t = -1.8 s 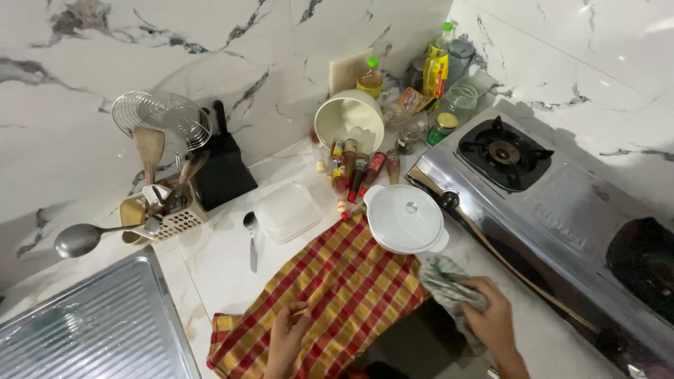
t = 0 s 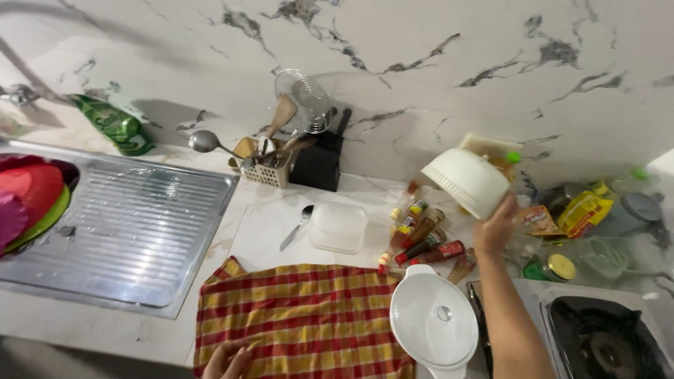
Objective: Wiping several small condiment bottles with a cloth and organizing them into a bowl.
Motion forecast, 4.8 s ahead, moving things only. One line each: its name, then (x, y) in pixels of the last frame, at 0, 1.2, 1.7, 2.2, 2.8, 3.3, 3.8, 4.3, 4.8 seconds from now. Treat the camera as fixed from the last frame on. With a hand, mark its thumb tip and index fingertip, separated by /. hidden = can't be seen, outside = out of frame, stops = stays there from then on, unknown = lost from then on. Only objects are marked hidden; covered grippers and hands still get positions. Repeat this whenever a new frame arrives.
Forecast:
cream plastic bowl: (467, 183) hidden hidden (200, 328) (157, 314) (120, 362) (137, 344) (140, 349) (156, 346)
red and yellow checkered cloth: (300, 321) (300, 321) (305, 309) (271, 337) (201, 346) outside (105, 365) (129, 365) (85, 359)
right hand: (482, 204)/(512, 188) (311, 330)/(334, 312) (356, 316)/(360, 319) (267, 329)/(302, 294) (278, 251)/(273, 257) (90, 345)/(106, 328) (155, 362)/(147, 359) (159, 374)/(154, 365) outside/(95, 374)

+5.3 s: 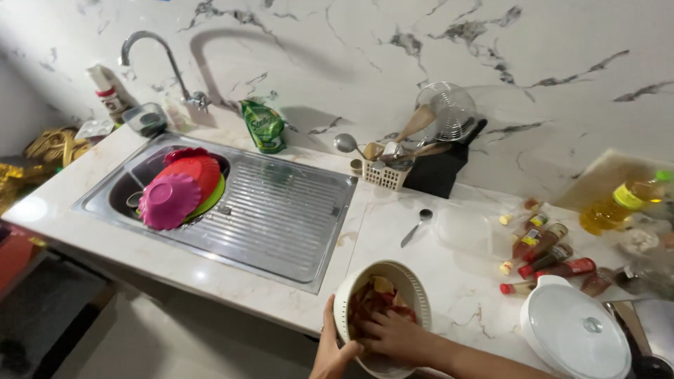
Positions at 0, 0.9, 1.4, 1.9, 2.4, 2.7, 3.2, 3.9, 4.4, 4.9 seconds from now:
cream plastic bowl: (383, 316) (435, 293) (431, 312) (415, 310) (376, 285) (376, 304) (353, 331) (337, 296) stops
red and yellow checkered cloth: (377, 303) (406, 313) (408, 312) (379, 318) (377, 302) (394, 287) (381, 262) (368, 270) (376, 264) (368, 269)
left hand: (355, 344)/(334, 294) (397, 302)/(385, 257) (387, 323)/(381, 270) (374, 319)/(359, 279) (337, 288)/(322, 278) (332, 302)/(295, 265) (315, 311)/(303, 332) (335, 304)/(331, 322) (330, 301)/(329, 316) (319, 300)/(327, 311)
right hand: (377, 352)/(358, 337) (415, 332)/(407, 306) (395, 318)/(387, 296) (381, 307)/(368, 285) (389, 348)/(371, 325) (423, 341)/(401, 322) (394, 267)/(400, 255) (354, 261)/(356, 250) (346, 288)/(351, 276) (348, 272)/(352, 246)

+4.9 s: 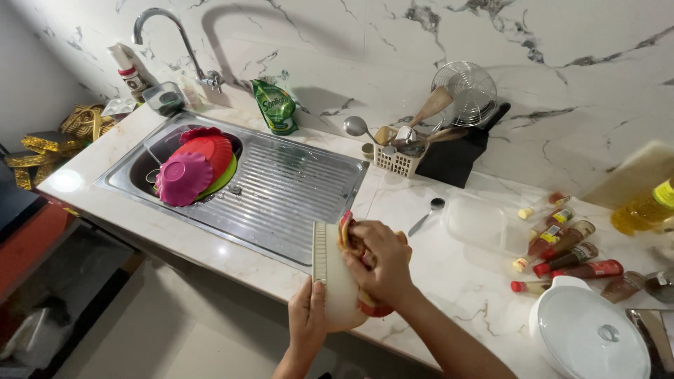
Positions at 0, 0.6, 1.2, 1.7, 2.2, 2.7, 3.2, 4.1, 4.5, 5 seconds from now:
cream plastic bowl: (339, 278) (338, 276) (330, 265) (384, 322) (365, 307) (358, 303) (355, 296) (349, 289) (360, 306) (334, 267)
red and yellow checkered cloth: (366, 258) (381, 262) (397, 285) (419, 264) (406, 285) (410, 293) (416, 286) (398, 283) (411, 284) (394, 294)
left hand: (319, 283)/(326, 295) (321, 282)/(325, 296) (275, 281)/(295, 268) (334, 306)/(341, 322) (337, 302)/(340, 320) (345, 305)/(336, 326) (348, 303)/(337, 321) (347, 301)/(344, 315) (343, 299)/(349, 303) (277, 287)/(296, 272)
right hand: (346, 259)/(352, 234) (344, 277)/(348, 255) (374, 318)/(380, 316) (431, 258)/(416, 248) (373, 280)/(381, 274) (378, 291)/(380, 279) (381, 291)/(387, 278) (369, 313)/(370, 300) (360, 300)/(363, 291) (373, 309)/(382, 303)

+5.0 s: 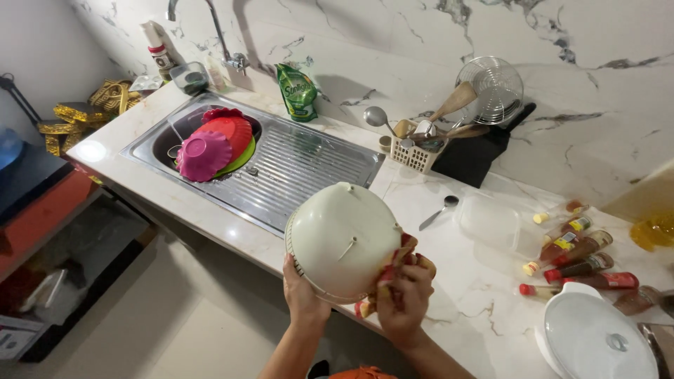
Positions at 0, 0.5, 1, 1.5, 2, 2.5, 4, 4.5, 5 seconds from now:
cream plastic bowl: (343, 243) (369, 272) (350, 293) (358, 284) (370, 283) (384, 280) hidden hidden (428, 275)
red and yellow checkered cloth: (400, 272) (428, 238) (419, 306) (434, 272) (377, 267) (378, 264) (468, 337) (504, 338) (504, 338)
left hand: (287, 256)/(306, 245) (302, 265)/(325, 257) (291, 255)/(309, 255) (323, 293)/(325, 272) (334, 274)/(334, 251) (340, 278)/(340, 252) unknown
right hand: (378, 285)/(387, 279) (434, 242)/(420, 241) (405, 297)/(402, 287) (392, 321)/(406, 307) (379, 282)/(390, 270) (378, 270)/(393, 242) (478, 316)/(467, 301) (521, 326)/(515, 295) (590, 267)/(583, 258)

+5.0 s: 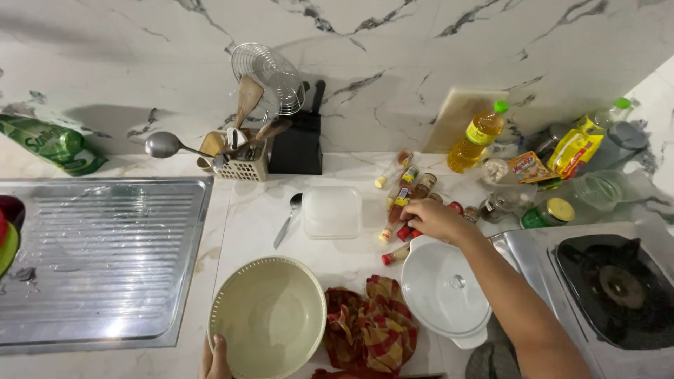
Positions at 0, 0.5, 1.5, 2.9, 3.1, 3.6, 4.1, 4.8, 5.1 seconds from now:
cream plastic bowl: (268, 317) (280, 306) (278, 290) stops
red and yellow checkered cloth: (371, 326) (371, 326) (371, 326) (355, 328) (365, 320) (359, 272) (324, 297) (339, 299) (328, 278)
orange sauce bottle with pale yellow cap: (397, 207) (391, 214) (358, 209) (275, 289) (285, 290) (278, 297) (306, 313) (340, 331) (323, 324)
left hand: (219, 336)/(223, 321) (239, 328)/(240, 321) (246, 328)/(258, 311) (294, 311)/(276, 289) (300, 315)/(282, 294) (270, 336)/(278, 310) (325, 373)/(320, 329) (326, 326)/(334, 309) (330, 349)/(311, 290)
right hand: (408, 222)/(402, 215) (397, 214)/(391, 216) (355, 230)/(348, 211) (357, 355)/(358, 322) (359, 371)/(350, 327) (386, 338)/(386, 276) (338, 315)/(325, 283) (349, 277)/(337, 264) (338, 274)/(334, 270)

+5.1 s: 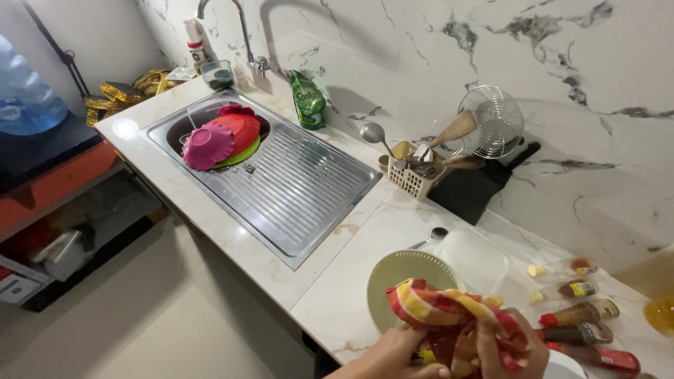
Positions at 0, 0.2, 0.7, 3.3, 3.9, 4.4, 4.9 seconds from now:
red and yellow checkered cloth: (458, 318) (439, 321) (444, 327) (454, 341) (453, 336) (437, 364) (452, 377)
orange sauce bottle with pale yellow cap: (434, 350) (431, 350) (430, 356) hidden (467, 323) (398, 323) (406, 294)
left hand: (450, 369)/(455, 311) (450, 375)/(452, 311) outside/(455, 325) (396, 353)/(423, 354) (432, 354)/(429, 303) (402, 321)/(407, 302) (401, 276)/(409, 271)
right hand: (483, 319)/(479, 314) (464, 321)/(462, 318) (471, 330)/(468, 328) (508, 337)/(497, 320) (443, 345)/(451, 304) (406, 372)/(402, 351) (440, 351)/(440, 343)

